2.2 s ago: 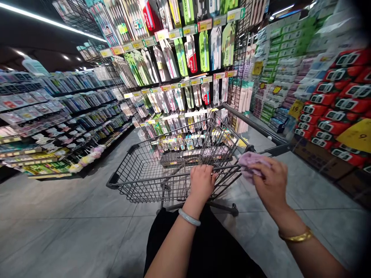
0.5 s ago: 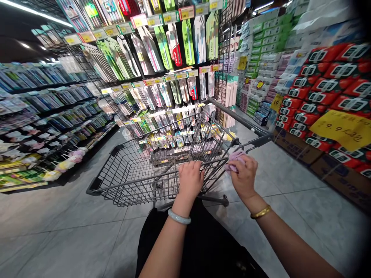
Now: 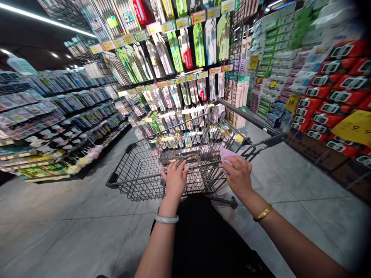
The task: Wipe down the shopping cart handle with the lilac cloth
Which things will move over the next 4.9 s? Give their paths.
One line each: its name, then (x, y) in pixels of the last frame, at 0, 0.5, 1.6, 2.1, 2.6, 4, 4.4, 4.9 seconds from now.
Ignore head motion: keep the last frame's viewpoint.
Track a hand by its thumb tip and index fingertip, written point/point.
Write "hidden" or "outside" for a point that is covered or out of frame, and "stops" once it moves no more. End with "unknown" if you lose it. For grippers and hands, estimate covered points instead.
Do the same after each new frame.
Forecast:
lilac cloth: (227, 156) hidden hidden (201, 168) (179, 185) (157, 185) (165, 194) (167, 196)
dark grey wire shopping cart: (188, 156) (191, 157) (199, 158) (203, 161) (207, 166) (205, 164) (200, 169) (194, 169)
left hand: (188, 167)/(188, 162) (191, 166)/(192, 167) (173, 174)/(171, 179) (153, 183)/(155, 187) (161, 191)/(160, 196) (151, 184)/(155, 186) (152, 186)/(156, 186) (150, 188)/(155, 187)
right hand: (229, 167)/(222, 165) (207, 159)/(205, 159) (186, 175)/(183, 172) (199, 170)/(199, 165) (181, 189)/(180, 182) (161, 191)/(154, 190) (162, 208)/(160, 210) (160, 210)/(159, 212)

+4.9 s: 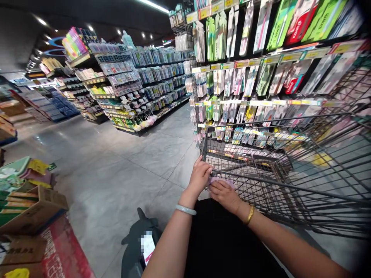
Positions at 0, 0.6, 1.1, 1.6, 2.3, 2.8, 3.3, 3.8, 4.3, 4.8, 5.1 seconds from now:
lilac cloth: (220, 182) (237, 181) (254, 183) (274, 189) (280, 192) (306, 197) (321, 186) (348, 188) outside (349, 210) (333, 206)
dark grey wire shopping cart: (278, 171) (284, 170) (290, 168) (299, 169) (303, 166) (303, 163) (306, 156) (302, 155) (300, 157) (298, 164) (290, 163)
left hand: (211, 167)/(214, 169) (238, 177)/(240, 170) (239, 172)/(239, 170) (265, 181)/(265, 175) (264, 179)/(264, 175) (256, 171)/(256, 167) (295, 172)/(289, 167) (283, 166)/(272, 168) (276, 168)/(264, 170) (271, 173)/(260, 175) (263, 173)/(254, 175)
right hand: (211, 192)/(209, 194) (237, 193)/(231, 193) (259, 193)/(252, 192) (280, 198)/(272, 197) (297, 204)/(286, 205) (318, 206)/(306, 204) (327, 195)/(314, 192) (348, 197)/(335, 193) outside/(369, 209) (366, 222)/(346, 216) (343, 221)/(328, 216)

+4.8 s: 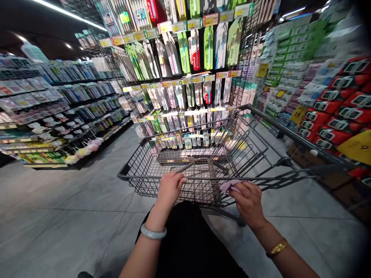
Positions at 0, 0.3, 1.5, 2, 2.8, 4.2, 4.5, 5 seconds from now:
lilac cloth: (230, 187) (225, 187) hidden (248, 178) (225, 186) (204, 179) (196, 181) (197, 180)
dark grey wire shopping cart: (203, 164) (199, 164) (193, 167) (191, 168) (191, 168) (195, 165) (195, 164) (198, 164)
left hand: (186, 177)/(182, 182) (181, 179)/(179, 183) (213, 184)/(208, 183) (210, 183)/(205, 183) (208, 186)/(204, 182) (208, 187)/(206, 174) (196, 177)/(196, 172) (194, 176)/(193, 170)
right hand: (236, 191)/(229, 192) (230, 195)/(223, 196) unknown

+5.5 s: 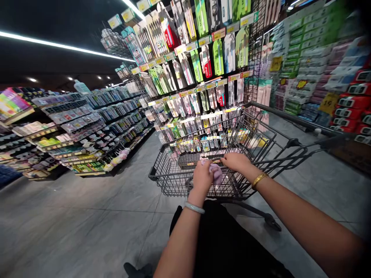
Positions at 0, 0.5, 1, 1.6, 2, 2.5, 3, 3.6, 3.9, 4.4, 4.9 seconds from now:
lilac cloth: (215, 172) (218, 172) (202, 174) (196, 178) (208, 175) (206, 179) (210, 186) (190, 190) (191, 198) (193, 211) (187, 218)
dark grey wire shopping cart: (221, 157) (224, 156) (224, 157) (226, 157) (225, 153) (220, 154) (229, 158) (223, 157) (219, 159) (211, 164) (206, 167)
left hand: (214, 169)/(213, 164) (217, 168)/(213, 163) (202, 170)/(198, 166) (196, 175)/(193, 170) (207, 171)/(202, 167) (205, 174)/(201, 169) (207, 181)/(203, 176) (188, 185)/(186, 181) (188, 193)/(186, 188) (189, 206)/(186, 200) (182, 214)/(179, 207)
right hand: (221, 158)/(226, 162) (215, 160)/(218, 163) (209, 164)/(216, 168) (225, 160)/(230, 163) (219, 159)/(228, 163) (222, 159)/(230, 164) (208, 170)/(215, 175) (202, 174)/(211, 178) (204, 177)/(214, 180) (206, 183)/(213, 185) (199, 188)/(207, 189)

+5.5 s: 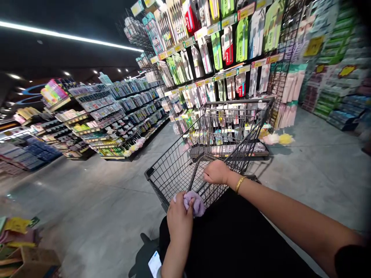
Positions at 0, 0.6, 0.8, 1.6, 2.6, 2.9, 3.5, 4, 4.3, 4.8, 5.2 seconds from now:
lilac cloth: (195, 203) (213, 198) (219, 193) (215, 186) (203, 186) (212, 193) (200, 192) (208, 201) (211, 204) (200, 200) (196, 200)
dark grey wire shopping cart: (206, 157) (199, 159) (194, 160) (196, 158) (193, 159) (194, 158) (194, 158) (195, 161) (196, 160) (199, 162) (201, 168)
left hand: (190, 199)/(186, 194) (209, 196)/(206, 188) (215, 193)/(213, 185) (204, 204)/(210, 192) (210, 189)/(196, 170) (219, 186)/(213, 186) (198, 198)/(199, 187) (208, 210)/(210, 196) (206, 206)/(211, 198) (197, 206)/(198, 196) (196, 203)/(196, 196)
right hand: (204, 174)/(211, 176) (209, 165)/(213, 167) (210, 165)/(209, 174) (212, 167)/(213, 174) (212, 164)/(211, 170) (211, 165)/(212, 171) (204, 176)/(201, 179) (207, 184)/(200, 181) (205, 187)/(200, 185) (207, 189)/(204, 185) (199, 193)/(207, 196)

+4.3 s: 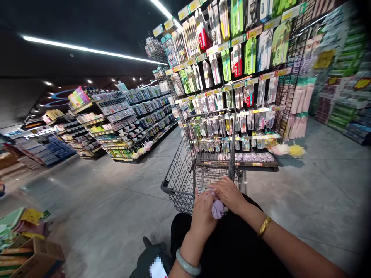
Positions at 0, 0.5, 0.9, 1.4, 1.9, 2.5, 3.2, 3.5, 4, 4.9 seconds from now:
lilac cloth: (218, 206) (207, 202) (203, 202) (210, 204) (199, 200) (201, 211) (198, 210) (213, 197) (217, 191) (232, 173)
dark grey wire shopping cart: (204, 164) (207, 165) (209, 171) (208, 175) (212, 174) (209, 176) (191, 175) (186, 175) (178, 177) (178, 175)
left hand: (212, 208)/(218, 201) (204, 207)/(205, 198) (203, 205)/(203, 198) (214, 211)/(212, 202) (201, 211)/(199, 200) (202, 219)/(200, 210) (196, 216)/(197, 206) (209, 202)/(210, 194) (219, 199)/(209, 178) (227, 193)/(222, 184)
right hand: (212, 190)/(208, 188) (214, 192)/(211, 189) (207, 195)/(213, 200) (217, 200)/(227, 204) (229, 202)/(238, 208) (230, 208)/(239, 213) (223, 187)/(228, 190) (220, 179)/(222, 183) (220, 178)/(213, 175) (229, 175)/(233, 168)

